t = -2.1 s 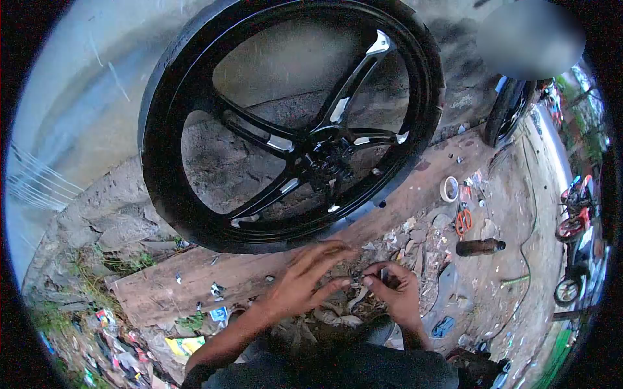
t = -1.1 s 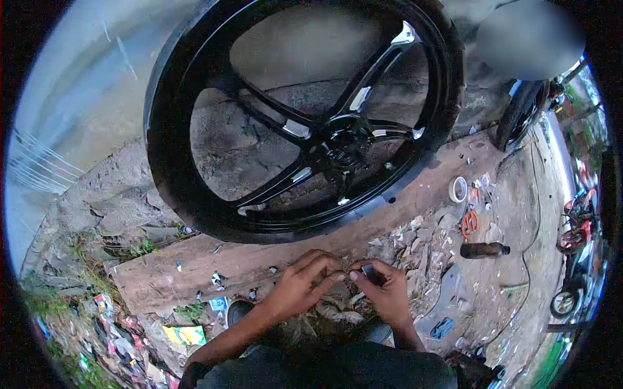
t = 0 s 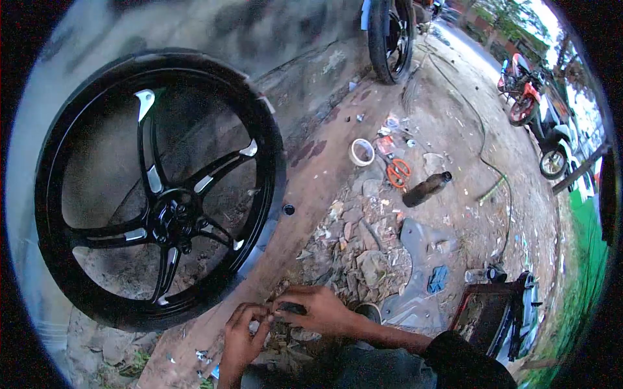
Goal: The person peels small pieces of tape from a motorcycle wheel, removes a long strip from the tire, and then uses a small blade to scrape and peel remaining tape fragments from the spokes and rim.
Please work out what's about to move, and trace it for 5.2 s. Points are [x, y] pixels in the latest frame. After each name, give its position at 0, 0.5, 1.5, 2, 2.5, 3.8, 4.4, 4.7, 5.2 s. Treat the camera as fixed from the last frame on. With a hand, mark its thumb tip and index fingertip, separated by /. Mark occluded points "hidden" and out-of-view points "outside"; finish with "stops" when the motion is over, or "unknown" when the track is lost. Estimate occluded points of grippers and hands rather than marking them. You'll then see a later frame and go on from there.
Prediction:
black five-spoke motorcycle wheel: [172, 213] [172, 213] [172, 213] [172, 213] [172, 213] [172, 213] [172, 213] [179, 206] [187, 203]
small silver cutter blade: [291, 308] [294, 306] [314, 206] [300, 206] [333, 207] [182, 177] hidden hidden hidden
left hand: [269, 318]/[263, 313] [273, 322]/[268, 312] [231, 340]/[223, 333] [206, 350]/[187, 341] [211, 348]/[186, 341] [189, 345]/[175, 340] [195, 320]/[182, 312] [199, 318]/[190, 311] [189, 319]/[182, 313]
right hand: [281, 314]/[280, 302] [291, 312]/[288, 297] [308, 212]/[310, 204] [298, 212]/[301, 203] [318, 211]/[321, 204] [174, 179]/[170, 171] outside [204, 21]/[211, 22] [211, 33]/[214, 34]

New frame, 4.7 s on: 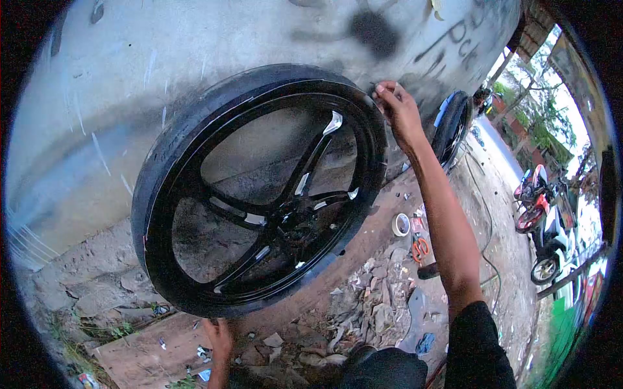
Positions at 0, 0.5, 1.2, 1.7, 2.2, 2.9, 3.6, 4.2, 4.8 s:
black five-spoke motorcycle wheel: [287, 212] [286, 213] [288, 222] [283, 228] [282, 234] [297, 230] stops
small silver cutter blade: hidden hidden hidden hidden [438, 209] [346, 207] stops
left hand: [217, 316]/[207, 306] [210, 314]/[199, 305] [179, 313]/[161, 296] [159, 312]/[142, 291] [171, 314]/[164, 303] [203, 332]/[195, 326] [199, 336]/[200, 330] [198, 330]/[191, 323] [191, 333]/[193, 327]
right hand: [379, 86]/[378, 87] [375, 96]/[372, 96] [383, 142]/[371, 142] [383, 160]/[372, 159] [411, 190]/[413, 184] [326, 207]/[327, 199] stops

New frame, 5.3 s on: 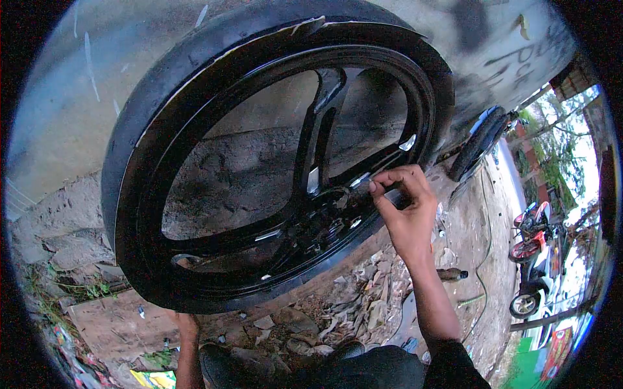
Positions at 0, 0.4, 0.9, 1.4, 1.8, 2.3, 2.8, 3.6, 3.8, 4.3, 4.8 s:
black five-spoke motorcycle wheel: [320, 207] [286, 204] [247, 185] [254, 188] [289, 196] [312, 200] [316, 202] stops
small silver cutter blade: [399, 197] [437, 235] [368, 242] [379, 245] [411, 252] [418, 211] [397, 202] [400, 201] [396, 201] stops
tiny thin stick: hidden [420, 212] [390, 228] [367, 238] [398, 239] [377, 193] [363, 185] [368, 184] [364, 185] [365, 182] [361, 188]
left hand: [179, 299]/[173, 288] [166, 293]/[160, 284] [151, 293]/[138, 281] [160, 293]/[146, 282] [165, 292]/[151, 282] [171, 292]/[150, 281] [177, 291]/[158, 282] stops
right hand: [380, 190]/[383, 181] [419, 222]/[424, 219] [364, 246]/[366, 237] [372, 246]/[376, 239] [400, 248]/[404, 243] [393, 204]/[397, 194] [378, 197]/[379, 184] [382, 194]/[383, 182] [378, 198]/[378, 183] stops

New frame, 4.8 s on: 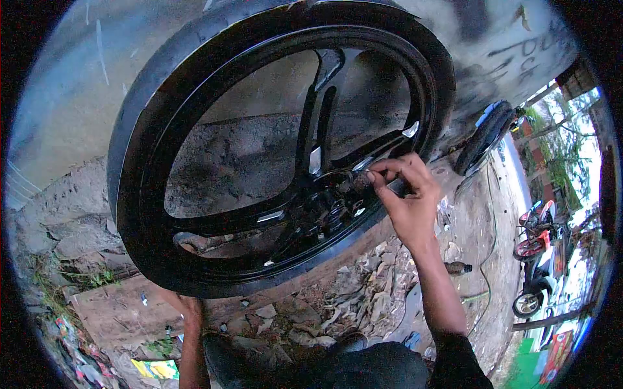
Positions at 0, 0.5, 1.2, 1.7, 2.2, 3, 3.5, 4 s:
small silver cutter blade: [398, 186] [399, 184] [406, 183] [400, 184] [405, 183] [400, 184] [412, 187] [402, 186]
tiny thin stick: [364, 171] [365, 168] [371, 165] [366, 168] [371, 163] [367, 165] [379, 165] [372, 166]
right hand: [379, 180]/[379, 168] [380, 180]/[380, 165] [385, 176]/[386, 163] [383, 180]/[382, 166] [387, 178]/[386, 163] [385, 181]/[384, 164] [393, 179]/[396, 167] [386, 183]/[387, 167]

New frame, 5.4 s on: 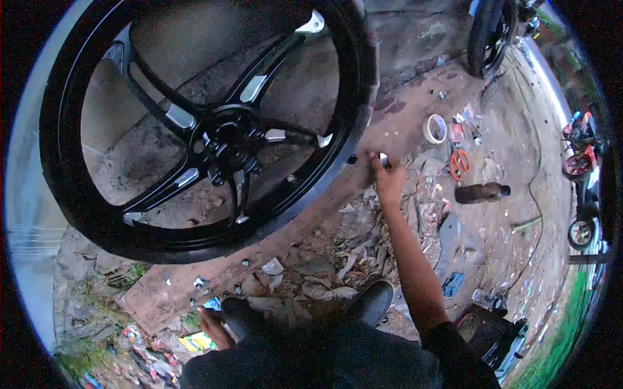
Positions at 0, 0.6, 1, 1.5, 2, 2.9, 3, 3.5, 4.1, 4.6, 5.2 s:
small silver cutter blade: [384, 160] [374, 180] [360, 207] [162, 49] [137, 47] [124, 104] [125, 104] [125, 103] [126, 96] [127, 90] [133, 94]
left hand: [197, 307]/[210, 312] [213, 304]/[221, 309] [217, 300]/[220, 299] [191, 281]/[191, 277] [192, 275]/[195, 269] [158, 270]/[154, 258] [160, 269]/[154, 256] [164, 271]/[159, 257] [120, 318]/[104, 289] [77, 200]/[53, 147] [102, 123]/[91, 70]
right hand: [373, 155]/[378, 157] [382, 221]/[380, 218] [371, 195]/[364, 185] [160, 46]/[180, 48] [125, 50]/[152, 52] [109, 91]/[119, 110] [109, 91]/[119, 110] [111, 88]/[119, 110] [116, 88]/[120, 108] [119, 89]/[126, 109] [125, 86]/[128, 104]

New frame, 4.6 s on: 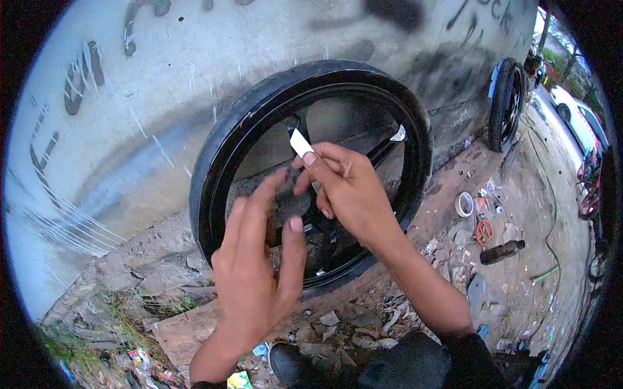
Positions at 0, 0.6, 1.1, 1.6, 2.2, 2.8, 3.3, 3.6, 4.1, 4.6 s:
small silver cutter blade: [309, 158] [308, 161] [310, 158] [310, 160] [310, 162] [308, 164] [312, 192] [329, 249] [334, 300] [356, 181]
small black-painted tape piece: [291, 123] [291, 123] [291, 123] [291, 123] [292, 121] [292, 122] [292, 151] [313, 220] [301, 284] hidden
left hand: [289, 220]/[276, 174] [300, 175]/[289, 130] [303, 170]/[289, 126] [307, 169]/[290, 127] [306, 171]/[287, 133] [305, 176]/[285, 136] [307, 211]/[290, 166] [301, 244]/[285, 214] [307, 288]/[298, 282] [207, 316]/[210, 324]
right hand: [308, 155]/[299, 169] [307, 154]/[295, 165] [306, 153]/[297, 164] [306, 152]/[295, 156] [305, 156]/[294, 156] [304, 158]/[293, 160] [312, 193]/[300, 192] [333, 257]/[323, 258] [342, 306]/[336, 306] [368, 194]/[365, 189]

